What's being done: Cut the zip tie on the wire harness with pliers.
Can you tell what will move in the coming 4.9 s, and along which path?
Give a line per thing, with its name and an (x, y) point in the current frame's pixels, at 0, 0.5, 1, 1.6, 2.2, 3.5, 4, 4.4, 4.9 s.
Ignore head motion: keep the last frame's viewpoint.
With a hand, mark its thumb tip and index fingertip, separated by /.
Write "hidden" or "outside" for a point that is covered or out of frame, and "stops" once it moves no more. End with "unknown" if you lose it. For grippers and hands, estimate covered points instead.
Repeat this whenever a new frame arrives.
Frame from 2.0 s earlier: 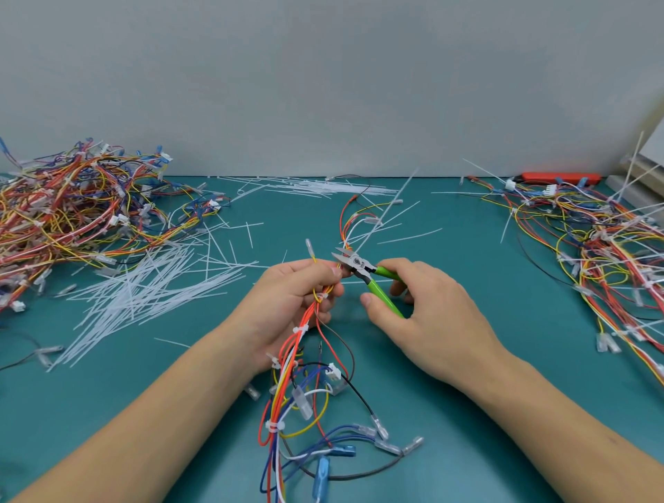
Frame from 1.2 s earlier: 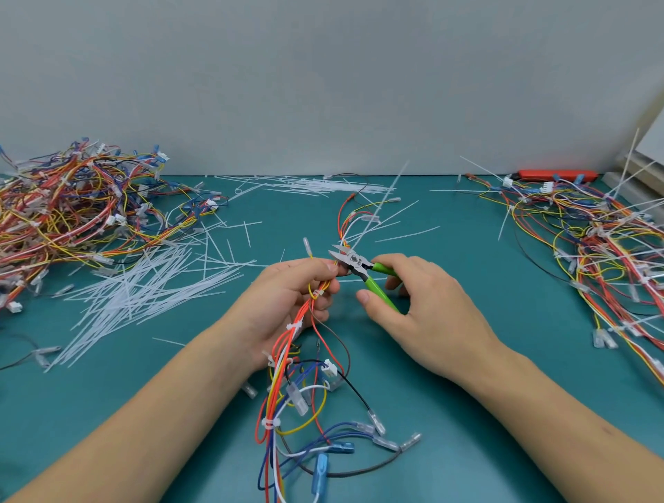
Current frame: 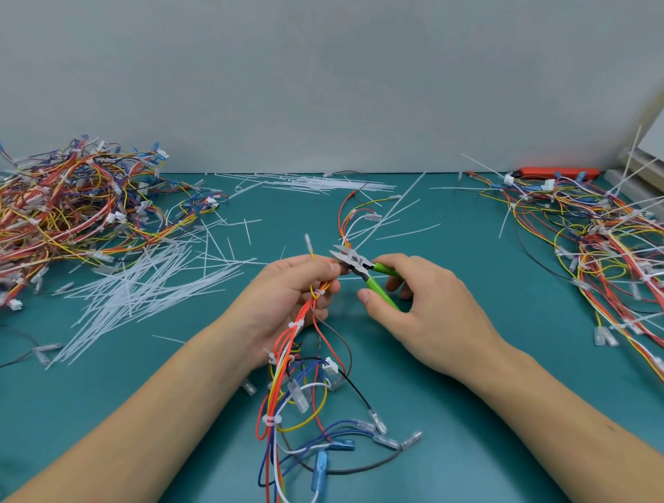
right hand: (364, 291)/(370, 267) (362, 292)/(370, 275) (362, 292)/(370, 274) (365, 295)/(371, 272) (364, 288)/(381, 289) (363, 292)/(375, 275) (363, 290)/(376, 288) (363, 291)/(375, 280) (361, 293)/(373, 279)

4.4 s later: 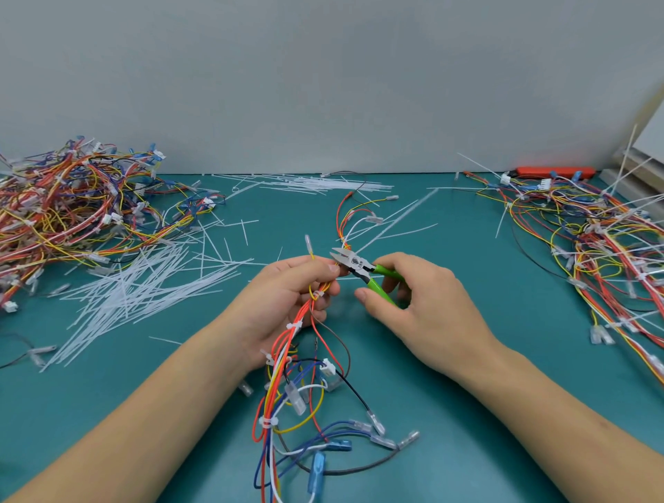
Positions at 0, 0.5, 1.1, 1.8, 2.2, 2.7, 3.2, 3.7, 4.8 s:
right hand: (360, 291)/(372, 280) (358, 293)/(370, 279) (360, 291)/(371, 282) (360, 291)/(377, 291) (363, 288)/(371, 250) (370, 284)/(397, 299) (370, 287)/(377, 275) (379, 285)/(409, 297) (384, 288)/(408, 299)

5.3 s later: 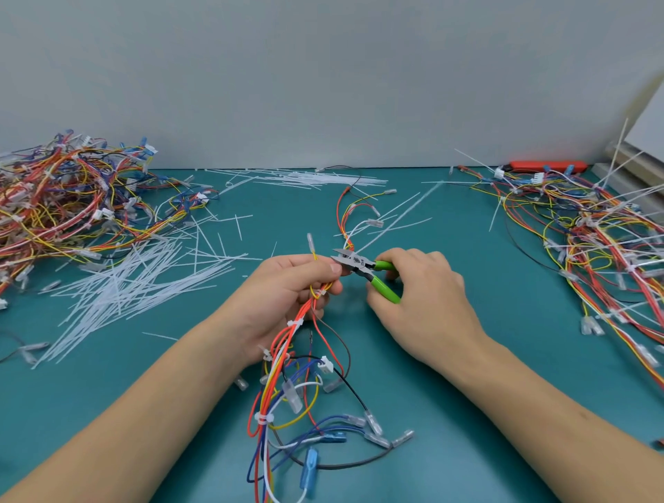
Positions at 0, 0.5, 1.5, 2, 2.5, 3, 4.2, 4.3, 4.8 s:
right hand: (370, 282)/(372, 269) (372, 283)/(398, 296) (370, 287)/(388, 298) (369, 284)/(368, 276) (367, 282)/(394, 297) (362, 281)/(368, 279) (357, 282)/(378, 292) (360, 278)/(395, 297) (362, 283)/(373, 288)

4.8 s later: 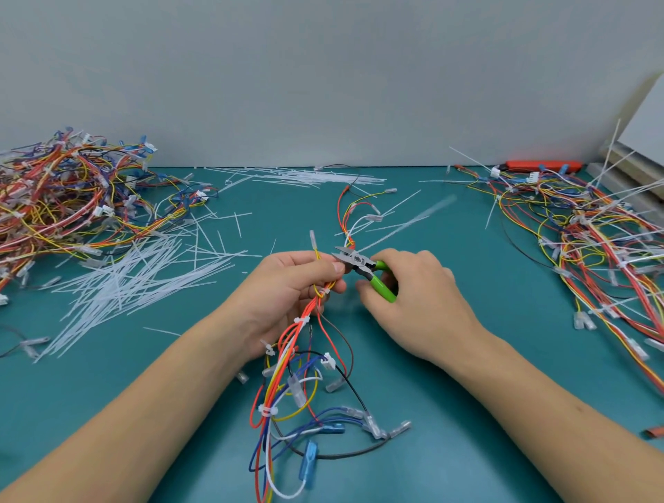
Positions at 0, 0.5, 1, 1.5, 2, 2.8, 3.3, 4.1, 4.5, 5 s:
right hand: (360, 279)/(371, 284) (360, 277)/(379, 288) (358, 278)/(377, 288) (358, 275)/(378, 287) (356, 280)/(386, 295) (358, 272)/(389, 289) (367, 282)/(367, 280) (355, 285)/(375, 291) (356, 279)/(370, 286) (359, 276)/(392, 291)

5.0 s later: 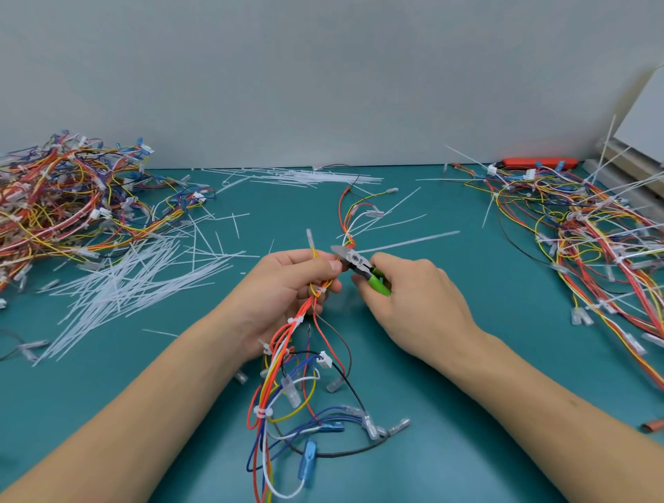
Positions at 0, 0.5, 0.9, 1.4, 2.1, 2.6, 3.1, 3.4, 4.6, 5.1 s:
multicolored wire harness: (295, 323) (292, 318) (288, 317) (275, 316) stops
right hand: (357, 274)/(390, 289) (351, 293)/(367, 270) (353, 288)/(372, 268) (363, 287)/(366, 272) (355, 284)/(364, 258) (362, 287)/(364, 266) (358, 289)/(363, 267) (357, 290)/(361, 265) (359, 286)/(367, 275) (366, 277)/(376, 282)

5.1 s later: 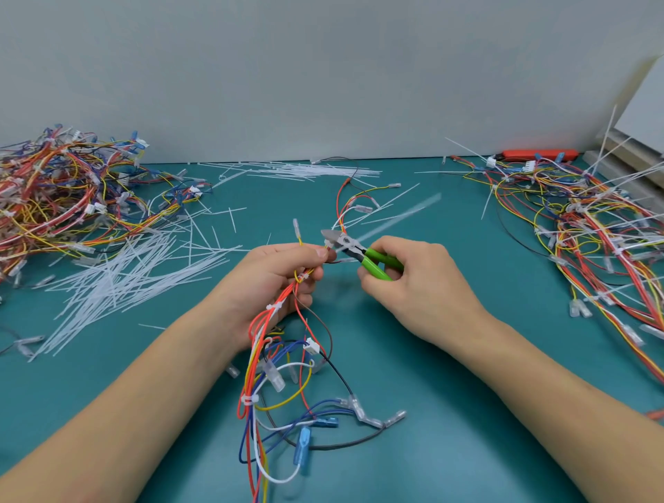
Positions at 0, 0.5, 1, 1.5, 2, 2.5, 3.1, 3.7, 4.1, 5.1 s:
multicolored wire harness: (273, 309) (279, 311) (262, 321) (263, 340) (249, 344) (257, 369) (248, 379) (226, 361) (214, 364) (272, 390)
green-handled cutting pliers: (366, 257) (396, 232) (427, 225) (430, 236) (422, 235) (401, 244) (394, 246) (438, 234) (437, 234) (474, 223)
left hand: (327, 255)/(337, 259) (330, 258)/(334, 249) (329, 274)/(350, 261) (349, 292)/(358, 277) (299, 206)/(344, 243) (350, 261)/(361, 277) (345, 265)/(345, 274) (331, 267)/(333, 269) (333, 277)/(343, 272) (341, 280)/(352, 272)
right hand: (363, 271)/(373, 276) (376, 243)/(388, 252) (394, 226)/(400, 225) (402, 226)/(398, 225) (396, 237)/(390, 232) (381, 275)/(374, 246) (386, 285)/(368, 257) (408, 236)/(410, 227) (414, 233)/(407, 222) (460, 205)/(454, 192)

